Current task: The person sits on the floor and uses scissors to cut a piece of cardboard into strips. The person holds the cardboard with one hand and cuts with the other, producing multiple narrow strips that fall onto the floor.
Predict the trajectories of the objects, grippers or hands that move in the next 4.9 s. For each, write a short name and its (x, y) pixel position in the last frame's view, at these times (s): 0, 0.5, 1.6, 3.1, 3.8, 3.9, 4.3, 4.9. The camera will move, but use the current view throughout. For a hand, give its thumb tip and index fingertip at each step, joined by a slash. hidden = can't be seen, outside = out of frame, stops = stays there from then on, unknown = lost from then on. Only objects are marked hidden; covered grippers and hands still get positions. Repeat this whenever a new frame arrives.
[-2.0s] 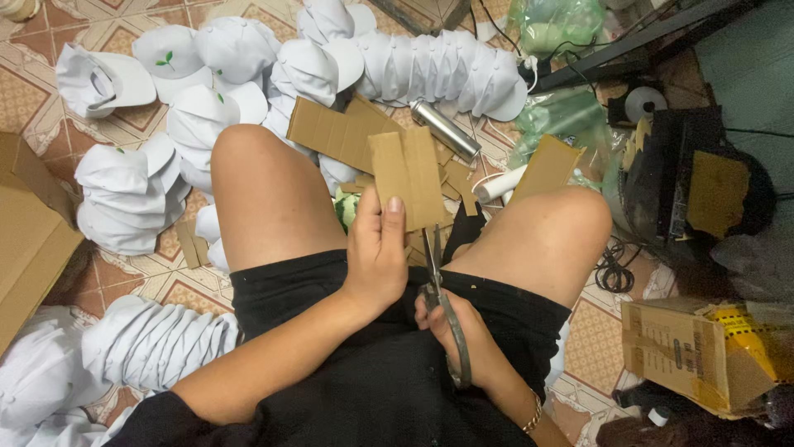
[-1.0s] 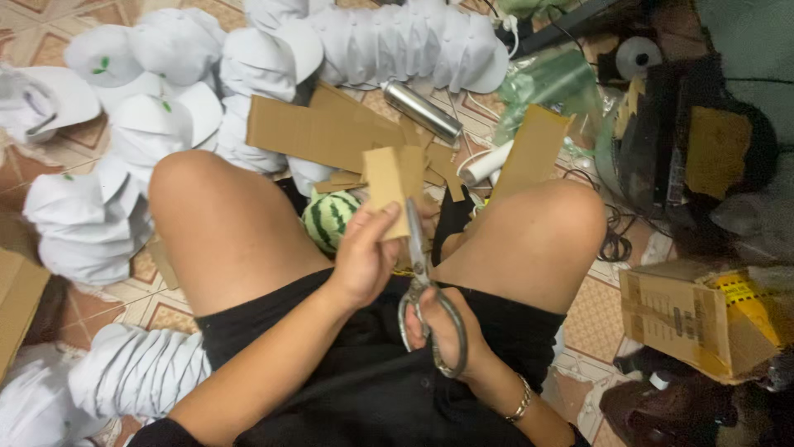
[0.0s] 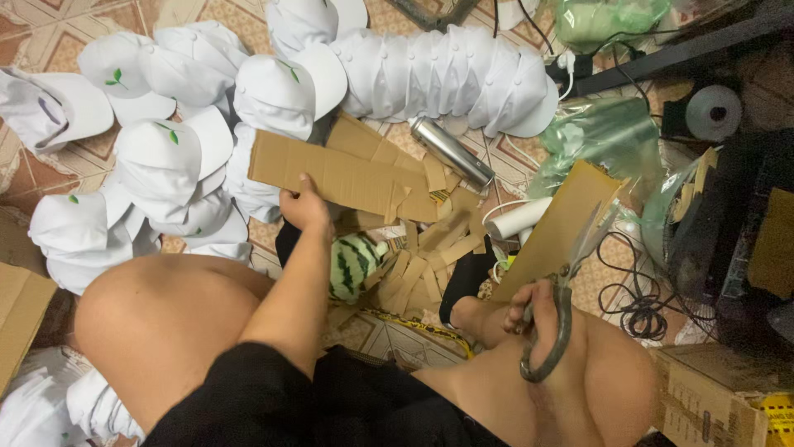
large metal scissors: (564, 278) (564, 301) outside outside outside outside outside outside
long cardboard panel with green print: (342, 178) (393, 271) outside outside outside outside outside outside
left hand: (304, 171)/(300, 177) (384, 312)/(365, 333) outside outside outside outside outside outside
right hand: (545, 285)/(522, 300) (585, 325)/(499, 305) outside outside outside outside outside outside

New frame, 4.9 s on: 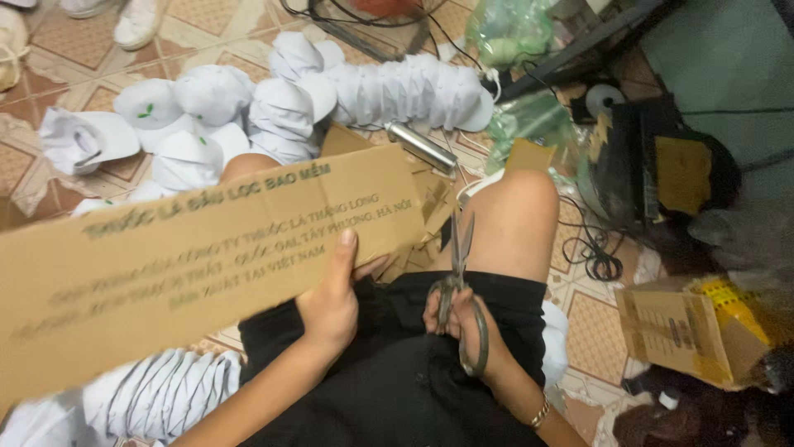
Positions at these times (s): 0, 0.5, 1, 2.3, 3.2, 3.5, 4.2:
large metal scissors: (458, 278) (433, 283) (430, 287) (426, 293) (432, 286) stops
long cardboard panel with green print: (198, 263) (222, 270) (215, 278) (225, 253) (241, 266) (241, 270) (252, 255)
left hand: (346, 238)/(355, 225) (380, 247)/(385, 242) (378, 250)/(380, 241) (358, 244)/(369, 245) (372, 267)/(384, 270) (371, 273)/(385, 276) (367, 261)/(380, 262)
right hand: (469, 288)/(433, 309) (438, 311)/(416, 324) (422, 306)/(422, 338) (430, 327)/(411, 324) (427, 308)/(418, 337) (432, 315)/(413, 331) (424, 304)/(416, 330)

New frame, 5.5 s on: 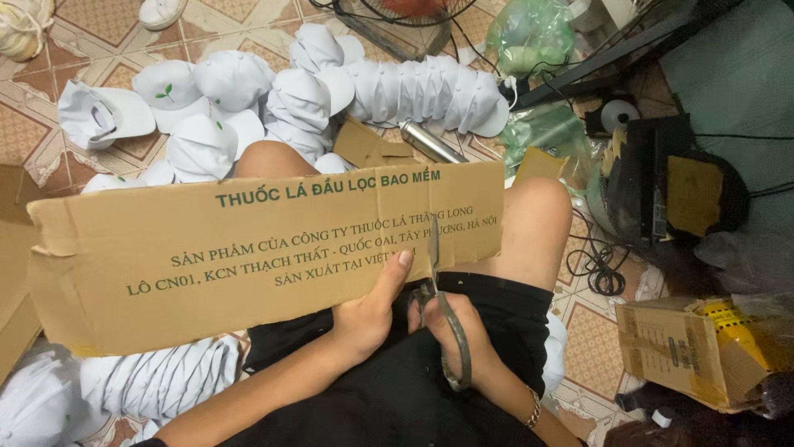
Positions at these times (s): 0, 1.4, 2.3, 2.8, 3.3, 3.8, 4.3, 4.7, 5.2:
long cardboard panel with green print: (275, 253) (264, 216) (292, 239) (319, 241) (347, 238) (303, 207) (331, 220) (347, 228) (345, 236)
left hand: (402, 256)/(407, 274) (350, 221)/(362, 232) (388, 248)/(397, 268) (397, 257)/(406, 278) (368, 267)/(399, 282) (347, 223)/(365, 230) (377, 236)/(392, 247) (385, 244)/(397, 254) (389, 253)/(398, 279)
right hand: (433, 305)/(418, 331) (430, 331)/(410, 335) (414, 309)/(412, 338) (419, 307)/(412, 333) (428, 295)/(420, 321) (424, 321)/(408, 333) (423, 305)/(415, 330) (435, 298)/(413, 329) (424, 305)/(415, 333)

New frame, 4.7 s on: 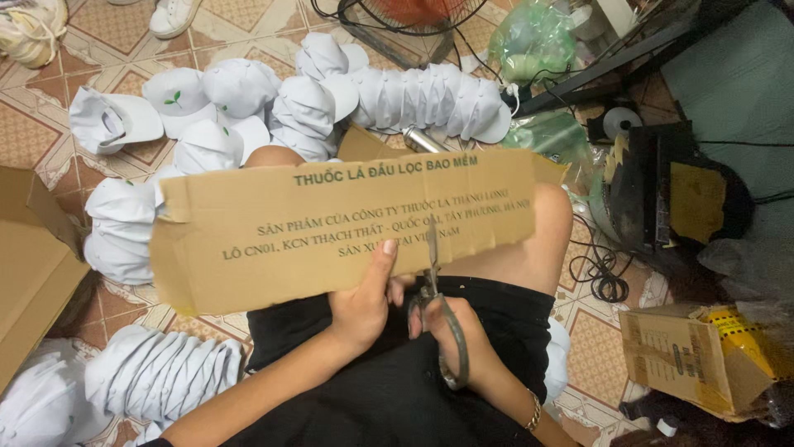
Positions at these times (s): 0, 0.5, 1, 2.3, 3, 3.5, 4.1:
long cardboard panel with green print: (350, 231) (349, 239) (354, 244) (360, 223) (375, 238) (402, 236) (381, 217)
left hand: (388, 247)/(399, 257) (392, 256)/(400, 282) (393, 267)/(399, 297) (371, 241)/(388, 260) (380, 258)/(394, 278) (357, 264)/(390, 281) (373, 242)/(391, 258)
right hand: (436, 301)/(415, 333) (425, 308)/(417, 336) (430, 303)/(419, 332) (418, 311)/(417, 340) (423, 313)/(411, 337) (427, 300)/(424, 328) (429, 311)/(407, 324)

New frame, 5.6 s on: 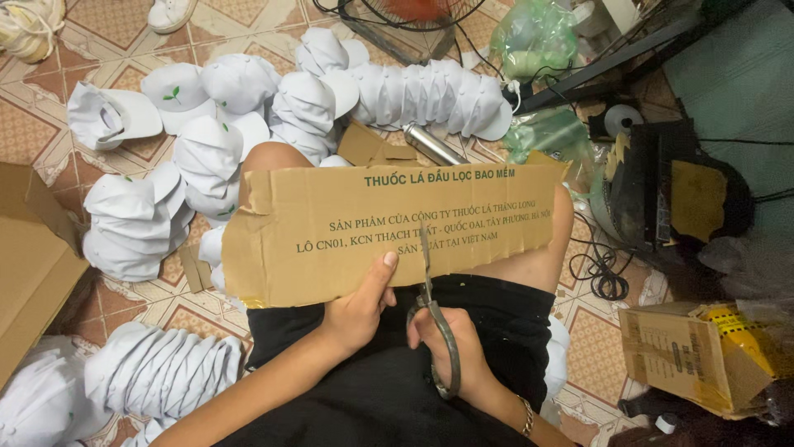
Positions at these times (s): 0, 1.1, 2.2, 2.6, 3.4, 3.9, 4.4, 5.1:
large metal scissors: (428, 293) (439, 280) (429, 289) (433, 287) (426, 288) (430, 282) (430, 288) (434, 288)
long cardboard panel with green print: (397, 232) (404, 230) (414, 230) (420, 236) (405, 199) (426, 200) (426, 206) (436, 223)
left hand: (391, 256)/(399, 282) (352, 252)/(366, 259) (375, 260)/(391, 275) (374, 269)/(388, 285) (334, 239)/(353, 246) (370, 248)/(387, 262) (367, 245)/(383, 261) (381, 260)/(393, 277)
right hand: (423, 310)/(412, 340) (436, 300)/(421, 332) (427, 308)/(410, 338) (444, 308)/(414, 340) (423, 318)/(410, 341) (435, 318)/(419, 327) (423, 314)/(423, 341) (430, 302)/(415, 337)

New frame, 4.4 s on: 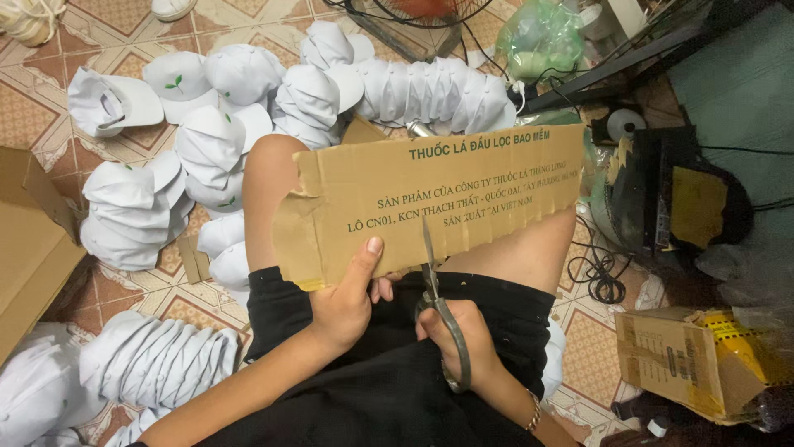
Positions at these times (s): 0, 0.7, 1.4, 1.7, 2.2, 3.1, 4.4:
long cardboard panel with green print: (432, 204) (441, 220) (447, 230) (445, 239) (447, 224) (456, 202) (468, 227)
left hand: (372, 242)/(388, 258) (386, 256)/(398, 274) (392, 265)/(399, 284) (387, 269)/(398, 284) (369, 245)/(378, 252) (390, 238)/(397, 245) (402, 268)/(406, 277)
right hand: (427, 312)/(425, 338) (433, 300)/(417, 334) (464, 295)/(425, 327) (440, 302)/(423, 338) (442, 295)/(423, 326) (425, 313)/(425, 341) (453, 299)/(419, 333)

